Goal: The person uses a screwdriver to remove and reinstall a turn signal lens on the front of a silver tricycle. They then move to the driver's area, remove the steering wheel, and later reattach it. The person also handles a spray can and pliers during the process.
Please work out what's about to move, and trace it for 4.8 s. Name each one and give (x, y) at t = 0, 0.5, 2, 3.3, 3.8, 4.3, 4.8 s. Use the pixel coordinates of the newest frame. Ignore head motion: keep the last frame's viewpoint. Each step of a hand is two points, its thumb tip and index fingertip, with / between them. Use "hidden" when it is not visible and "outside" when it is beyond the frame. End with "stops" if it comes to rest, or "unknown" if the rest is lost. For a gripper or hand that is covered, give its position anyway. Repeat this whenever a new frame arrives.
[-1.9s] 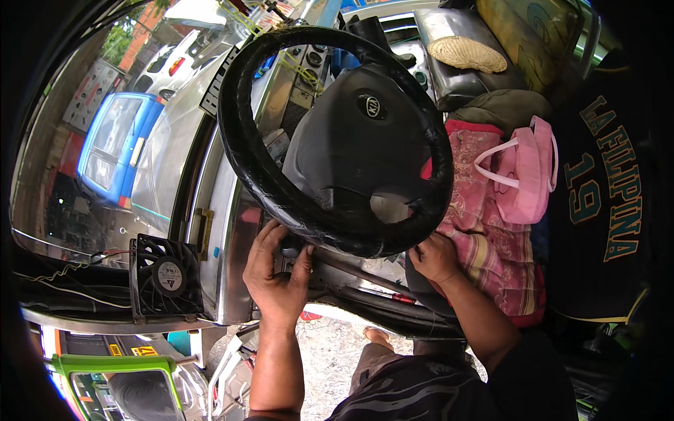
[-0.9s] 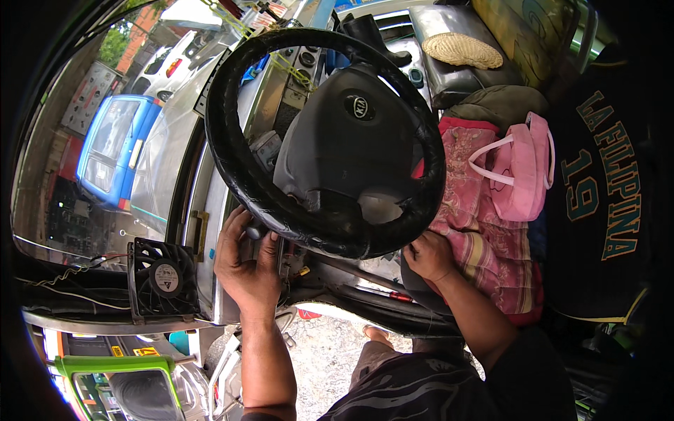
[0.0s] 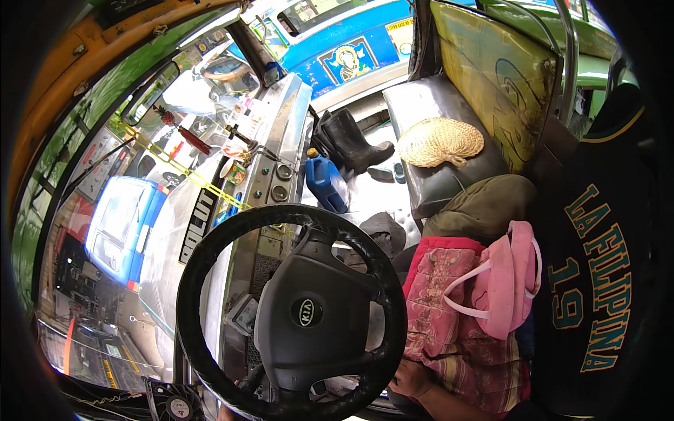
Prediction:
black turn signal stalk: (251, 381) (250, 379) (251, 396) (256, 385) (254, 386) (255, 390) hidden
left hand: (252, 397)/(247, 390) (248, 394)/(246, 387) (268, 394)/(246, 379) (274, 386)/(253, 371) (274, 388)/(251, 370) (266, 393)/(247, 375) (293, 393)/(278, 379)
right hand: (385, 373)/(388, 370) (384, 370)/(384, 365) (390, 368)/(385, 357) (393, 363)/(391, 351) (392, 363)/(388, 353) (395, 364)/(392, 356) (259, 199)/(257, 169)

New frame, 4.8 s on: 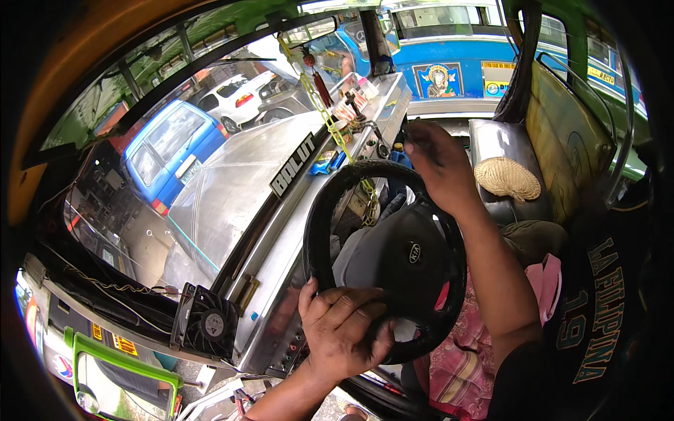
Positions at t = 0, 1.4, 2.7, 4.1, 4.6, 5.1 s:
black turn signal stalk: hidden (316, 316) (316, 316) (316, 316) (316, 316) (328, 307)
small brass-colored tool: (246, 295) (242, 291) (334, 368) (329, 317) hidden hidden
left hand: (382, 323)/(383, 302) (372, 400)/(375, 386) (328, 408)/(305, 383) outside (323, 416)/(319, 399) (315, 341)/(278, 305)
right hand: (412, 154)/(414, 133) (258, 271)/(249, 268) (332, 362)/(349, 347) (330, 315)/(343, 311) (405, 334)/(408, 328) (400, 351)/(404, 338)

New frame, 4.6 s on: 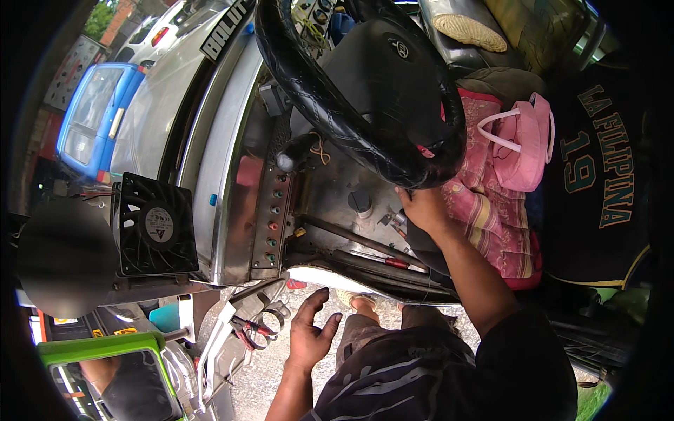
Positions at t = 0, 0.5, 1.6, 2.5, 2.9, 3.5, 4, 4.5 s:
black turn signal stalk: (295, 153) (314, 133) (299, 182) (325, 141) (311, 157) (314, 167) stops
small black and yellow box: hidden hidden hidden hidden hidden hidden (371, 263) (207, 104)
left hand: (339, 315)/(326, 294) (302, 191)/(237, 167) (301, 215)/(267, 200) (322, 199)/(288, 177) (316, 219)/(265, 203) (412, 223)/(408, 206) (370, 272)/(364, 250) (218, 128)/(190, 111)
right hand: (399, 188)/(400, 180) (397, 210)/(397, 196) (388, 214)/(384, 195) (396, 207)/(396, 191) (397, 202)/(394, 189) (402, 206)/(408, 186) (406, 195)/(407, 175) (404, 193)/(406, 188)

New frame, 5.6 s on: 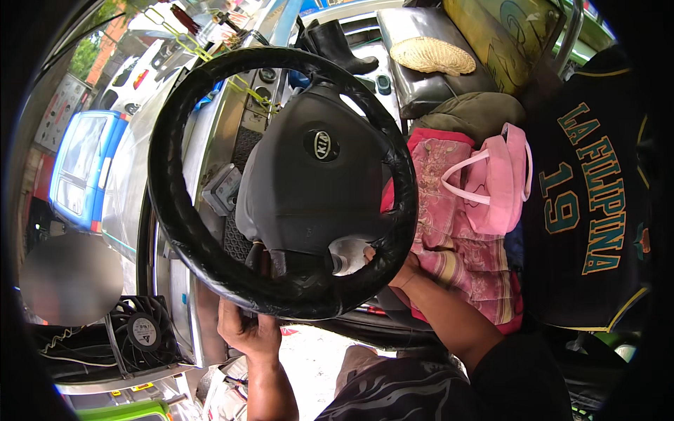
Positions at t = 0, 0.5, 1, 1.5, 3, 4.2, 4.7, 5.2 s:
black turn signal stalk: (256, 261) (242, 252) (246, 250) (249, 249) (239, 284) stops
red-handled pliers: (240, 382) (240, 382) (240, 382) (240, 382) (240, 382) (238, 383) (281, 403) (317, 403)
red-handled screwdriver: (371, 309) (371, 309) (371, 309) (371, 309) hidden (355, 308) (357, 330) (323, 414)
small orange-handled tool: hidden hidden hidden hidden hidden hidden (378, 312) (323, 379)
left hand: (267, 291)/(242, 277) (246, 279)/(210, 263) (238, 281)/(211, 264) (240, 284)/(213, 266) (279, 312)/(233, 297) (240, 389)/(236, 372) (292, 397)/(294, 389) (322, 398)/(330, 390)
right hand: (366, 262)/(365, 245) (368, 263)/(366, 244) (367, 259)/(366, 243) (365, 262)/(367, 240) (342, 304)/(336, 294) (374, 297)/(375, 295) (378, 322)/(382, 307) (316, 406)/(320, 386)

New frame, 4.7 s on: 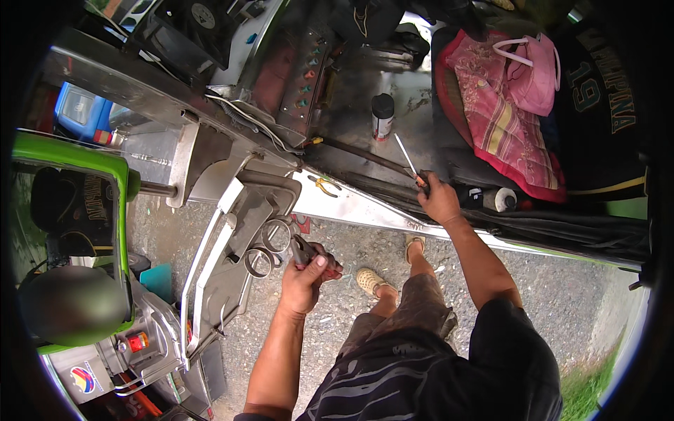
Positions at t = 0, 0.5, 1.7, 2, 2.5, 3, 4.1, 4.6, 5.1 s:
spray can with black cap: (382, 117) (382, 117) (382, 117) (382, 117) (380, 115) (373, 239) (114, 363) (150, 340) (114, 292)
red-handled pliers: (312, 258) (338, 297) (341, 301) (362, 302) (362, 364) (343, 358) hidden (190, 393) (146, 324)
red-handled screwdriver: (414, 172) (348, 310) (355, 312) (376, 312) (374, 367) (360, 359) hidden (197, 395) hidden
small orange-handled tool: (421, 182) (348, 264) (321, 286) hidden hidden hidden hidden (173, 387) (139, 312)
yellow-handled pliers: (323, 186) (323, 186) (346, 272) (360, 285) (350, 361) (309, 378) outside (153, 391) (123, 321)
left hand: (322, 259)/(324, 254) (342, 294)/(351, 285) (324, 292)/(343, 280) (354, 294)/(365, 280) (343, 361)/(351, 351) (317, 365)/(324, 345) outside (179, 391)/(183, 383) (144, 319)/(149, 313)
right hand: (421, 192)/(426, 176) (340, 295)/(346, 270) (359, 297)/(360, 276) (372, 278)/(358, 245) (365, 120)/(382, 102) (377, 251)/(368, 215) (127, 373)/(116, 353) (161, 343)/(152, 327) (118, 292)/(120, 271)

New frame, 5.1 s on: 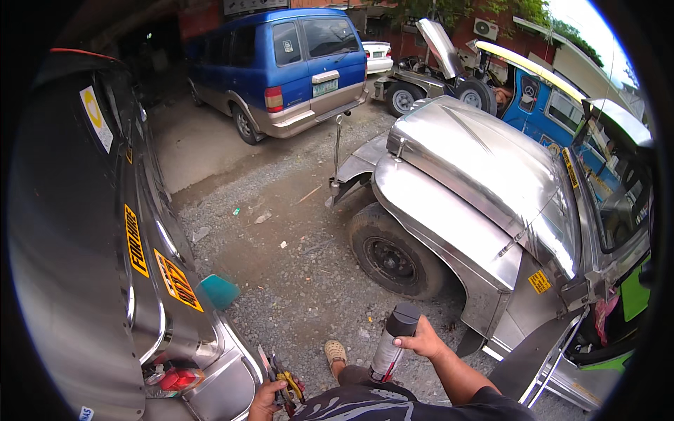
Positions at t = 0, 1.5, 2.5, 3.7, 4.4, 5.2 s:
spray can with black cap: (394, 342) (262, 124) (251, 103) (219, 155) (244, 141) (362, 119)
small orange-handled tool: (264, 360) hidden hidden hidden (261, 116) (316, 105)
yellow-handled pliers: (291, 384) hidden (217, 126) hidden (253, 117) (306, 106)
left hand: (284, 381)/(290, 374) (205, 164)/(210, 172) (219, 123)/(219, 128) (229, 122)/(228, 125) (253, 116)/(252, 118) (305, 105)/(303, 108)
right hand: (391, 343)/(390, 311) (264, 117)/(273, 122) (257, 99)/(268, 104) (226, 154)/(226, 160) (250, 142)/(252, 152) (360, 122)/(369, 125)

